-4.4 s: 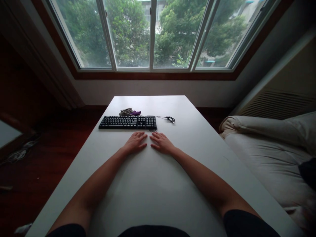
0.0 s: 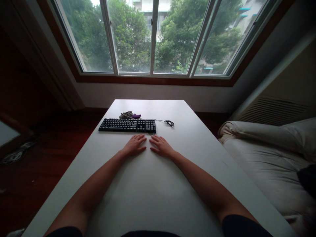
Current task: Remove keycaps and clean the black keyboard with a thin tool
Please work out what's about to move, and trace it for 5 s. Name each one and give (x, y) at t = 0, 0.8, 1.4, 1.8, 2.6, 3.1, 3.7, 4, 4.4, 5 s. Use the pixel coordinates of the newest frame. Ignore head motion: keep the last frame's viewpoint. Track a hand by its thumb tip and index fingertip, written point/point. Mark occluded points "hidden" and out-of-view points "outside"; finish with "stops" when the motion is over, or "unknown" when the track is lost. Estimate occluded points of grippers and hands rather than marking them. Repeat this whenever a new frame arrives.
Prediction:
black keyboard: (127, 126) (127, 126) (127, 126) (127, 126) (127, 126) (127, 126) (127, 126) (128, 125) (132, 128) (147, 133)

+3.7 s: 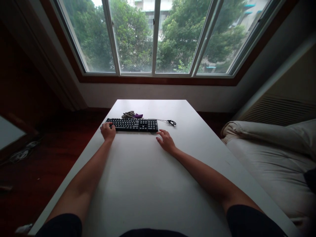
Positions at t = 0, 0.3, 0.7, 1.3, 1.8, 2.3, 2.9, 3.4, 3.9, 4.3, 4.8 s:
black keyboard: (130, 125) (130, 125) (135, 128) (150, 133) (151, 132) (152, 133) (154, 137) stops
purple cloth: (138, 116) (138, 116) (138, 116) (138, 116) (139, 115) (141, 122) (143, 118) (156, 131) (158, 134) (159, 134) (155, 135)
left hand: (112, 126)/(112, 124) (108, 126)/(103, 124) (110, 126)/(107, 126) (123, 125)/(123, 128) (138, 119)/(139, 116) (141, 126)/(141, 124) (143, 118)/(143, 117) (156, 129)/(155, 130) (156, 132)/(156, 133) (155, 134)/(156, 131) (151, 130)/(154, 130)
right hand: (158, 138)/(156, 134) (155, 130)/(157, 125) (161, 129)/(162, 127) (180, 131)/(181, 130) (181, 130)/(180, 129) (180, 130)/(180, 127) (183, 128)/(182, 130) (159, 135)/(158, 127) (162, 134)/(161, 129) (164, 133)/(162, 129) (160, 141)/(159, 140)

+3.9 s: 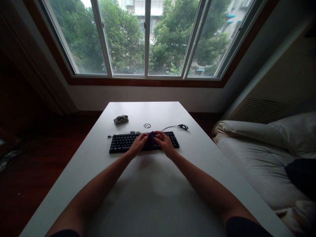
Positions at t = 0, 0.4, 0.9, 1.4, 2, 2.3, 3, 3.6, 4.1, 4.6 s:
purple cloth: (151, 140) (152, 139) (147, 140) (148, 144) (152, 143) (151, 144) (155, 148) (155, 142) (157, 138) (173, 133)
left hand: (149, 137)/(150, 137) (149, 139)/(149, 135) (144, 135)/(147, 135) (147, 140)/(150, 138) (152, 143)/(153, 140) (148, 141)/(152, 136) (152, 143)/(152, 139) (153, 145)/(155, 139) (144, 138)/(147, 139) (116, 133)/(113, 135)
right hand: (155, 139)/(154, 133) (157, 138)/(155, 134) (154, 146)/(152, 145) (153, 146)/(153, 145) (155, 141)/(155, 140) (155, 141)/(154, 137) (152, 145)/(154, 144) (155, 140)/(155, 140) (160, 137)/(159, 135) (174, 134)/(172, 132)

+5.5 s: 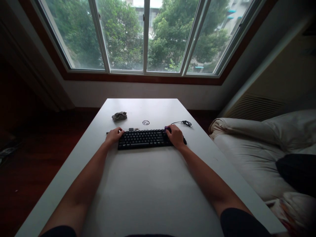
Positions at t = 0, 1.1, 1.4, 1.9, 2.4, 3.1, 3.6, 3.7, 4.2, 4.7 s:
purple cloth: (167, 128) (169, 126) (164, 127) (135, 134) (137, 130) (121, 132) (115, 147) (122, 134) (113, 151) (120, 132)
right hand: (168, 130)/(167, 128) (168, 128)/(168, 127) (164, 129)/(163, 126) (135, 136)/(133, 135) (137, 130)/(136, 130) (123, 131)/(120, 132) (117, 145)/(113, 147) (123, 134)/(119, 134) (115, 149)/(112, 151) (122, 133)/(118, 134)

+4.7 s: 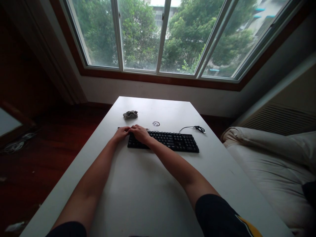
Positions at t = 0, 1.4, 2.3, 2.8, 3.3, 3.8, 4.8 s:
purple cloth: (132, 131) (175, 136) (134, 133) (137, 134) (138, 133) (148, 124) (135, 123)
left hand: (131, 132)/(133, 131) (130, 132)/(132, 130) (132, 133)/(134, 130) (131, 131)/(133, 130) (131, 132)/(132, 130) (126, 127)/(127, 126) (122, 129)/(123, 129)
right hand: (134, 132)/(129, 133) (179, 132)/(173, 133) (136, 134)/(131, 134) (140, 135)/(136, 136) (142, 135)/(137, 136) (148, 126)/(147, 123) (135, 123)/(136, 121)

